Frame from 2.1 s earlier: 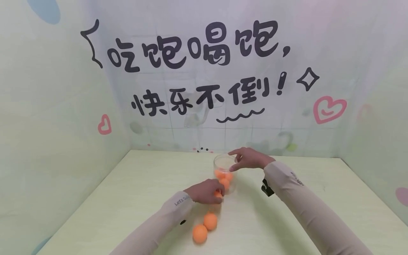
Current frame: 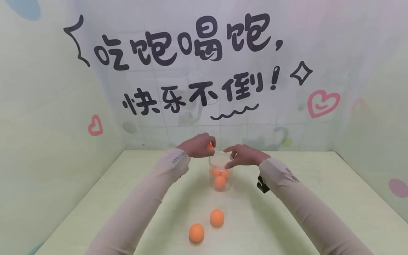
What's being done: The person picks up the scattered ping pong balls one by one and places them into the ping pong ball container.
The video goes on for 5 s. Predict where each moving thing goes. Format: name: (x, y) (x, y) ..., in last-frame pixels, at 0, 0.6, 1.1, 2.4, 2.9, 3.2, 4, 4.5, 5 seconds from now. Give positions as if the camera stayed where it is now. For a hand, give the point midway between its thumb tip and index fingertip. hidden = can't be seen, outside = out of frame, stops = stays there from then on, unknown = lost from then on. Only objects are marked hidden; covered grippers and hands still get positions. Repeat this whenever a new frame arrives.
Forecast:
orange ping pong ball: (210, 147) (221, 155) (222, 158) hidden hidden hidden hidden hidden hidden
left hand: (208, 150) (218, 158) (220, 161) (221, 162) (213, 159) (206, 160) (204, 175) (207, 193) (214, 208)

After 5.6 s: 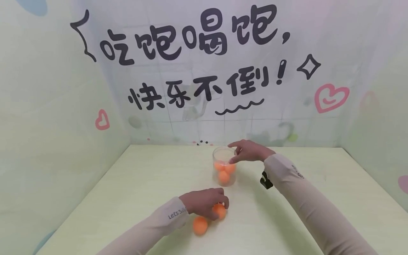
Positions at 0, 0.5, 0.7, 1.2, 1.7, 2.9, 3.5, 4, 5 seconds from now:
orange ping pong ball: (219, 211) (219, 210) (220, 209) (217, 199) (205, 182) (202, 154) (209, 147) (221, 148) (223, 156)
left hand: (215, 212) (215, 212) (216, 211) (212, 199) (201, 184) (199, 156) (208, 148) (219, 150) (222, 154)

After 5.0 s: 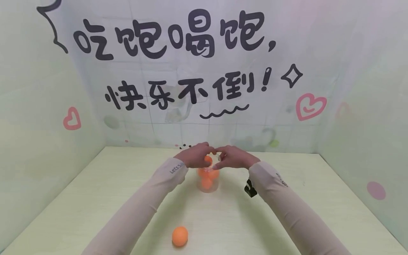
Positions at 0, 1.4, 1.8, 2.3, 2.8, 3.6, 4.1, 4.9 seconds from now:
left hand: (207, 159) (196, 155) (189, 157) (182, 163) (178, 171) (183, 200) (184, 223) (176, 244)

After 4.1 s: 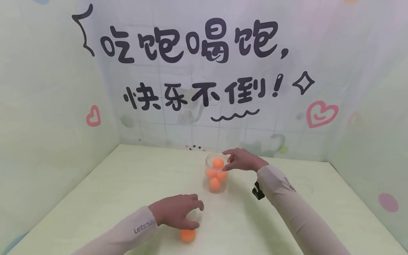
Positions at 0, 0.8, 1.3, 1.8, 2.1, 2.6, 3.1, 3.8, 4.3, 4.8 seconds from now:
orange ping pong ball: (188, 234) (189, 236) (190, 231) (192, 195) (189, 182) (192, 170) (200, 156) (216, 160) (217, 163) (216, 163)
left hand: (194, 219) (186, 237) (187, 232) (190, 197) (187, 185) (190, 171) (198, 156) (215, 160) stops

